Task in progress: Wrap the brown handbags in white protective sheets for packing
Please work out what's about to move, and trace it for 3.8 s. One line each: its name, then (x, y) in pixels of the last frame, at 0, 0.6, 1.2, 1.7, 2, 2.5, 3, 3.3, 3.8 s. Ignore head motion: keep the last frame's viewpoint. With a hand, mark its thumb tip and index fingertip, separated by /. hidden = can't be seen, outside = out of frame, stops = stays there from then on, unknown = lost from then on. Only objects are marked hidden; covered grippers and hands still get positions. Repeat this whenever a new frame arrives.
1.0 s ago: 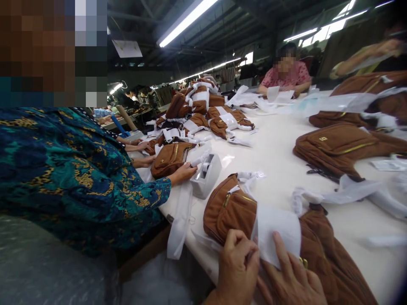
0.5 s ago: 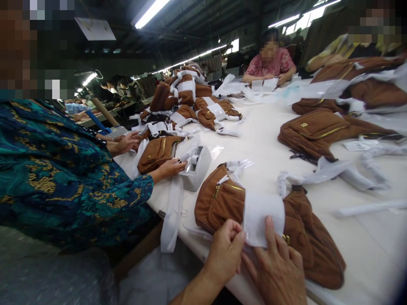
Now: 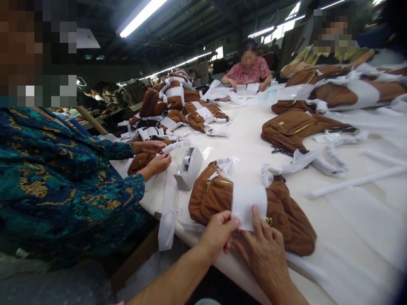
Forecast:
left hand: (242, 221)/(238, 225) (244, 225)/(244, 239) (240, 214)/(237, 216) (257, 221)/(245, 219) (254, 219)/(248, 222) (259, 220)/(257, 223) (257, 220)/(254, 220) (257, 228)/(256, 230) (249, 229)/(252, 232)
right hand: (237, 241)/(240, 230) (242, 246)/(239, 231) (270, 251)/(265, 237) (263, 245)/(263, 233) (259, 242)/(259, 234) (258, 242)/(255, 237) (253, 249)/(255, 237) (253, 249)/(254, 234) (265, 244)/(255, 228)

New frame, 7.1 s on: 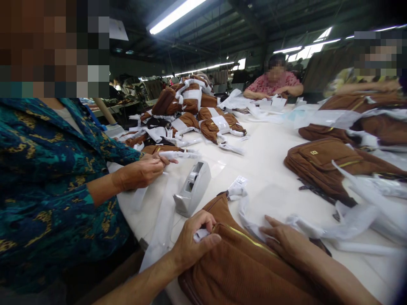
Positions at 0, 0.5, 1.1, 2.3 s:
brown handbag: (248, 271) (249, 260) (250, 255) (262, 267)
left hand: (220, 238)/(210, 235) (226, 193)/(221, 189) (235, 188)/(235, 192) (243, 187)/(243, 183)
right hand: (270, 237)/(260, 231) (247, 219)/(240, 222) (241, 202)/(234, 193) (374, 274)/(335, 257)

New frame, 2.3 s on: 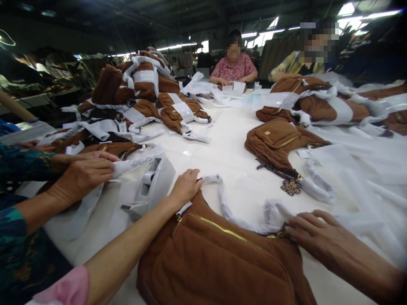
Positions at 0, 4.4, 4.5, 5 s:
brown handbag: (223, 263) (201, 288) (200, 291) outside
left hand: (203, 181)/(203, 176) (220, 279)/(219, 252) (222, 280)/(218, 252) (225, 281)/(211, 262)
right hand: (308, 237)/(282, 230) (241, 253)/(235, 260) (244, 249)/(237, 255) (259, 273)/(254, 269)

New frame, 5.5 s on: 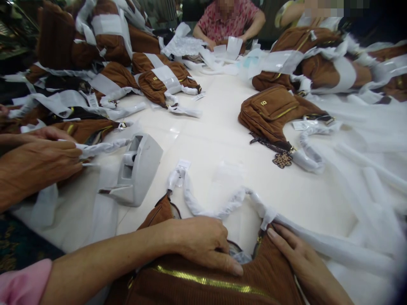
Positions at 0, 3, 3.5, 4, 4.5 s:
brown handbag: (213, 280) (212, 272) (221, 261) (231, 249) (231, 275)

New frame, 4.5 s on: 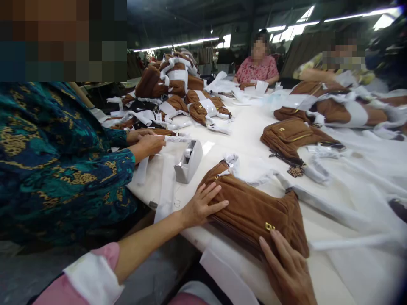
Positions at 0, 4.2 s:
brown handbag: (253, 212) (261, 182)
white foam rod: (348, 242) (381, 249)
left hand: (215, 216)/(226, 206) (339, 233)/(335, 231)
right hand: (272, 257)/(264, 242) outside/(404, 253)

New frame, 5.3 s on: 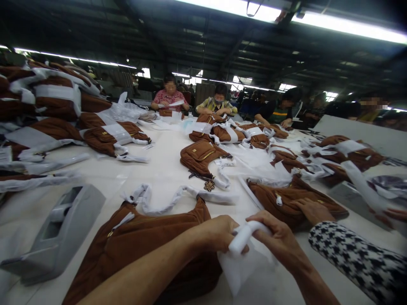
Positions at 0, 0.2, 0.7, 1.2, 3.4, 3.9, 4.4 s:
brown handbag: (146, 250) (146, 250) (146, 250) (146, 250) (151, 239) (157, 233) (157, 233)
white foam rod: (249, 233) (254, 238) (287, 243) (261, 217) (196, 212) (201, 222) outside
long white wrapping strip: (242, 267) (248, 273) (238, 227) (227, 206) (165, 188) (159, 272) (166, 292)
left hand: (250, 256)/(240, 250) (249, 264)/(240, 259) (231, 209)/(233, 220) (195, 176)/(200, 177) (153, 275)/(155, 231) (124, 256)/(140, 247) outside
right hand: (252, 228)/(249, 222) (260, 242)/(252, 238) (272, 246)/(267, 227) (252, 223)/(250, 230) (191, 220)/(190, 209) (206, 244)/(204, 219) outside/(121, 301)

